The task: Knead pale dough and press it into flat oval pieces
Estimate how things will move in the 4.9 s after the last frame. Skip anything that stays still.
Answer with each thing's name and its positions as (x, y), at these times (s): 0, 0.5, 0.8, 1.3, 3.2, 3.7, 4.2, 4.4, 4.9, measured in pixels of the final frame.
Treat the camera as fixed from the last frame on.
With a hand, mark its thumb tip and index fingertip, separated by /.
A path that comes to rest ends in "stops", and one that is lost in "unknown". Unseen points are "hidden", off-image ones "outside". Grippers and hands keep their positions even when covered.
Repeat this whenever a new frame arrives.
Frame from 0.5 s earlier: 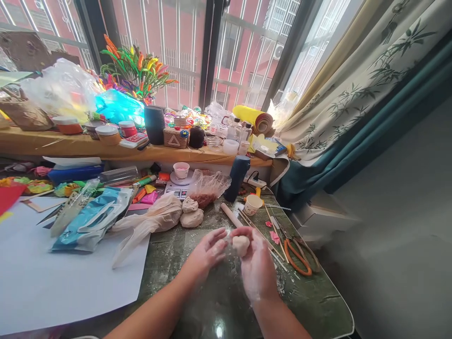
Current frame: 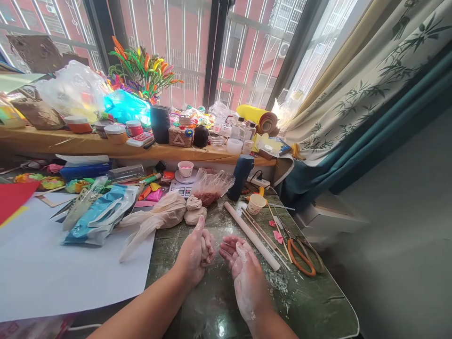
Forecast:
lump of pale dough: (205, 250) (249, 259) (255, 262) (213, 246) hidden (214, 255) (202, 244) (198, 240) (225, 257)
left hand: (204, 216)/(208, 246) (248, 287)/(252, 246) (217, 235)/(223, 225) (210, 223)/(219, 230) (205, 230)/(217, 220) (197, 226)/(216, 219) unknown
right hand: (238, 242)/(232, 239) (256, 233)/(250, 245) (264, 228)/(260, 257) (234, 242)/(228, 232) (206, 258)/(215, 218) (264, 233)/(233, 210) (186, 301)/(200, 237) (187, 323)/(203, 252) (234, 239)/(219, 239)

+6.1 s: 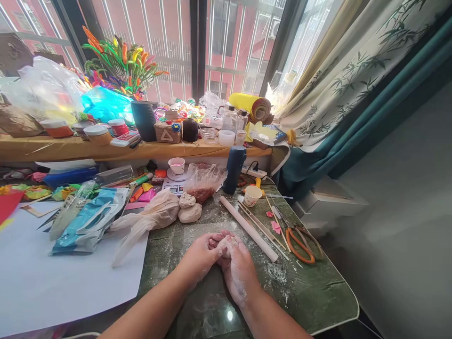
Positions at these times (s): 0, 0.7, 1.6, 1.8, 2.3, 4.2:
lump of pale dough: (225, 251) (220, 253) (203, 260) (203, 251) hidden hidden
left hand: (230, 246)/(228, 241) (226, 244)/(228, 244) (203, 221)/(219, 225) (196, 221)/(215, 222) (190, 221)/(211, 220) (193, 235)/(208, 232)
right hand: (227, 236)/(224, 231) (223, 246)/(221, 236) (200, 282)/(206, 232) (212, 264)/(220, 227) (183, 311)/(191, 251) (169, 274)/(189, 255)

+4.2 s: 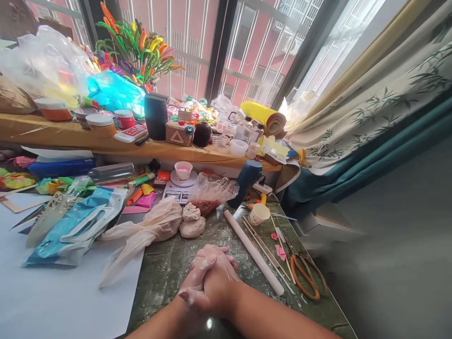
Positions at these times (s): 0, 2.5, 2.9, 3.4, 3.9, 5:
lump of pale dough: hidden (260, 290) (250, 276) (238, 277) (228, 277) (268, 239)
left hand: (199, 258)/(215, 255) (286, 298)/(270, 241) (186, 230)/(201, 232) (174, 233)/(198, 232) (185, 233)/(202, 238) (195, 236)/(206, 240)
right hand: (169, 305)/(190, 278) (249, 255)/(213, 240) (252, 243)/(235, 218) (204, 274)/(204, 235) (224, 280)/(218, 249) (259, 259)/(259, 235)

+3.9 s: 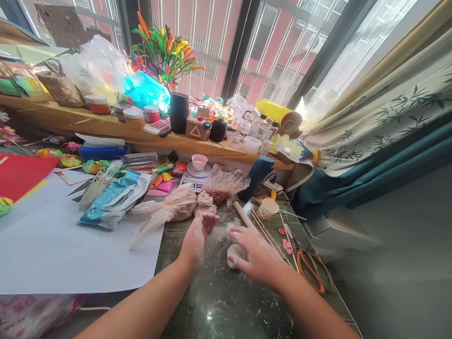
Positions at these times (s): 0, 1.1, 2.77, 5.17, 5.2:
lump of pale dough: (236, 255) (276, 220) (303, 217) (265, 231) (246, 243)
left hand: (201, 211)/(215, 218) (209, 216)/(217, 221) (211, 215)/(219, 221) stops
right hand: (232, 256)/(228, 231) (267, 237)/(268, 215) (285, 233)/(296, 226) (260, 265)/(255, 252) (260, 265)/(255, 252)

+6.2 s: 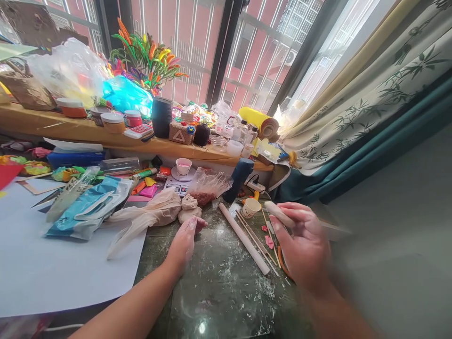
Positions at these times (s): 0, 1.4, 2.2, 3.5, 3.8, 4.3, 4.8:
lump of pale dough: (280, 215) (224, 266) (263, 227) (257, 214) (214, 260) (212, 257) (206, 258)
right hand: (271, 227)/(274, 214) (221, 282)/(222, 256) (259, 242)/(267, 237) (253, 224)/(254, 213) (223, 297)/(222, 272) (210, 271)/(214, 254) (210, 272)/(207, 247)

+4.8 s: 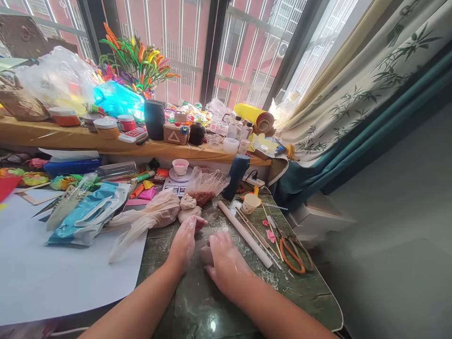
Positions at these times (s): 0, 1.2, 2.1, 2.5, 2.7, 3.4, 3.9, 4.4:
lump of pale dough: (207, 255) (217, 254) (215, 255) (216, 256) (216, 255) (213, 248) (210, 250) hidden
right hand: (211, 269)/(207, 245) (227, 256)/(227, 243) (208, 273)/(215, 242) (209, 271)/(218, 249) (210, 272)/(217, 251) (228, 280)/(225, 267) (207, 265)/(210, 246) unknown

